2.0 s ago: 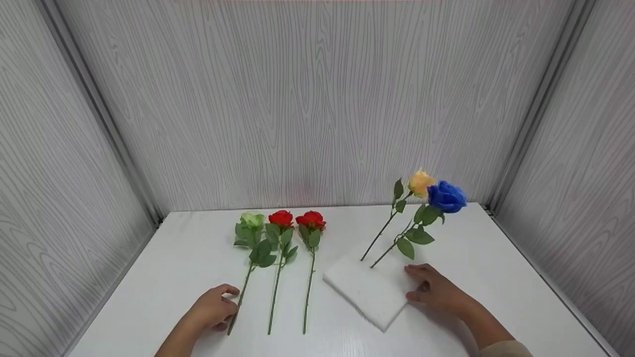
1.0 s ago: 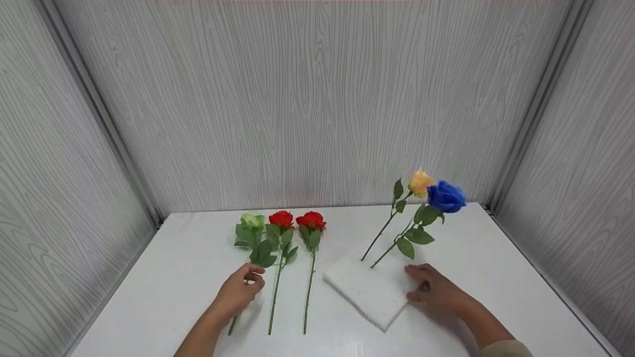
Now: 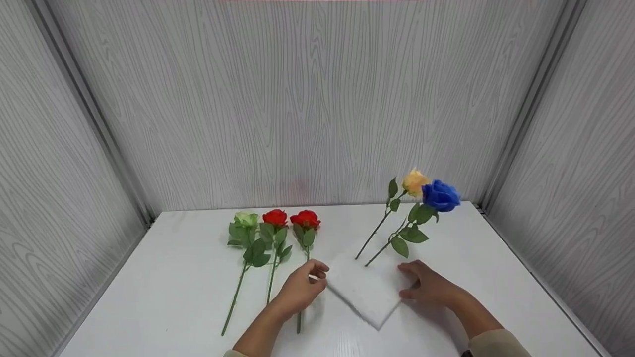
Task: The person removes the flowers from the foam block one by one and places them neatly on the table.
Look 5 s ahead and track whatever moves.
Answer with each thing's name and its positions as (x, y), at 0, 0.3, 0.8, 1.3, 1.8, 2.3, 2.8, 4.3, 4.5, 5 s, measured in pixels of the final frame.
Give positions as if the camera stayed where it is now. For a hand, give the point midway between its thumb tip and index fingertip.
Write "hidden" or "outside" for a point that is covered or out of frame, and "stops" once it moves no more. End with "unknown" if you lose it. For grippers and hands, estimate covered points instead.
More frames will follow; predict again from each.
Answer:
blue rose: (411, 220) (411, 220) (411, 220) (410, 222) (414, 232) (414, 246) (411, 251) (393, 236) (390, 236) (383, 235)
left hand: (324, 271) (347, 269) (366, 263) (371, 259) (372, 258) (372, 259) (372, 260) (370, 255) stops

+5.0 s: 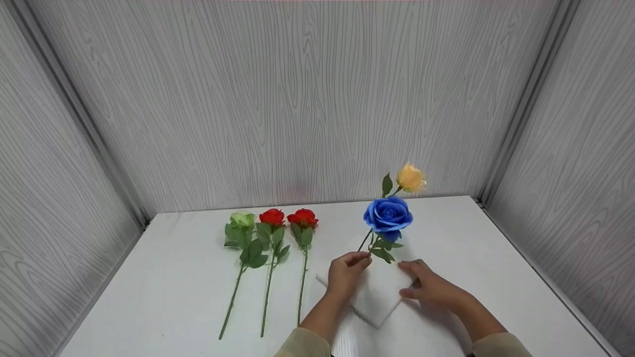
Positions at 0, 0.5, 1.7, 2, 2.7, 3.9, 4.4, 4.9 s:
blue rose: (382, 232) (373, 229) (350, 194) (351, 194) (337, 198) (315, 204) (304, 207) (297, 212)
left hand: (367, 252) (366, 251) (363, 247) (361, 248) (348, 251) (325, 253) (314, 254) (304, 260)

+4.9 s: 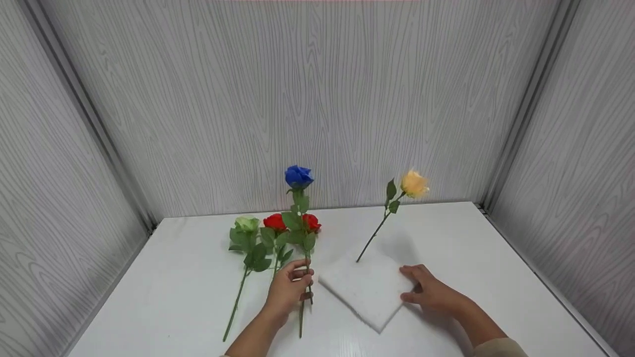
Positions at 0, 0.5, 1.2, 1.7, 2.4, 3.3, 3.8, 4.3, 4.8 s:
blue rose: (301, 216) (287, 222) (266, 220) (259, 224) (236, 227) (215, 240) (210, 249) (208, 254) (207, 260)
left hand: (308, 264) (291, 269) (268, 269) (253, 273) (233, 274) (209, 285) (202, 292) (197, 296) (192, 298)

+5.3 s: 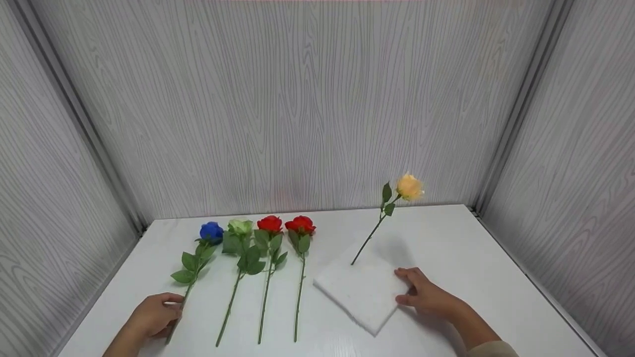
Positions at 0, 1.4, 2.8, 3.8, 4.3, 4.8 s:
left hand: (179, 303) (176, 281) (255, 254) (318, 250) (337, 252) (349, 254)

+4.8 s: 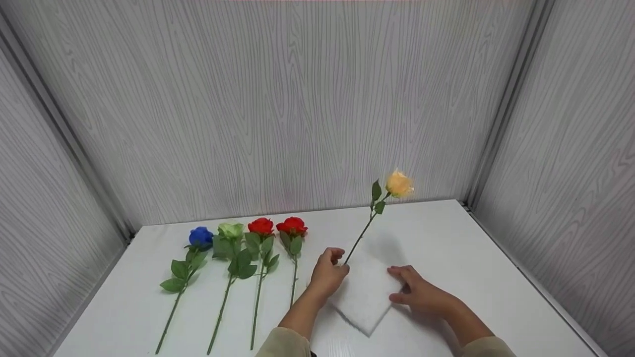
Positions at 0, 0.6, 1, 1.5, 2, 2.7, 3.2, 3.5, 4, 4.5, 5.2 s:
pale yellow rose: (375, 213) (373, 212) (378, 222) (361, 234) (345, 233) (318, 229) (295, 223) (302, 214) (304, 216) (302, 224) (310, 224)
left hand: (342, 254) (346, 252) (349, 254) (348, 255) (345, 254) (340, 250) (333, 246) (330, 244) stops

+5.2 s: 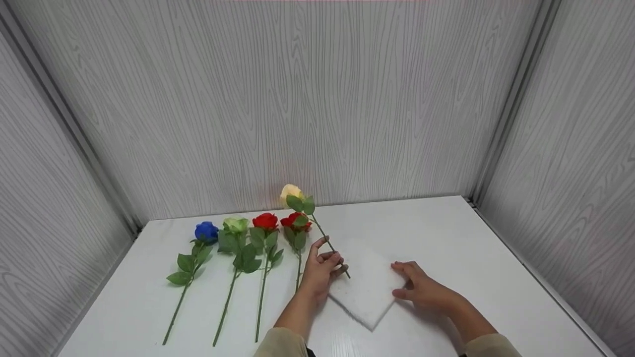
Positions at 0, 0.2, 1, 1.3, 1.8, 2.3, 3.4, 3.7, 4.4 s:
pale yellow rose: (315, 219) (316, 216) (309, 211) (308, 217) (290, 218) (269, 221) (235, 228) (229, 230) (201, 231)
left hand: (330, 241) (331, 241) (317, 244) (313, 251) (289, 254) (269, 258) (233, 263) (228, 264) (201, 264)

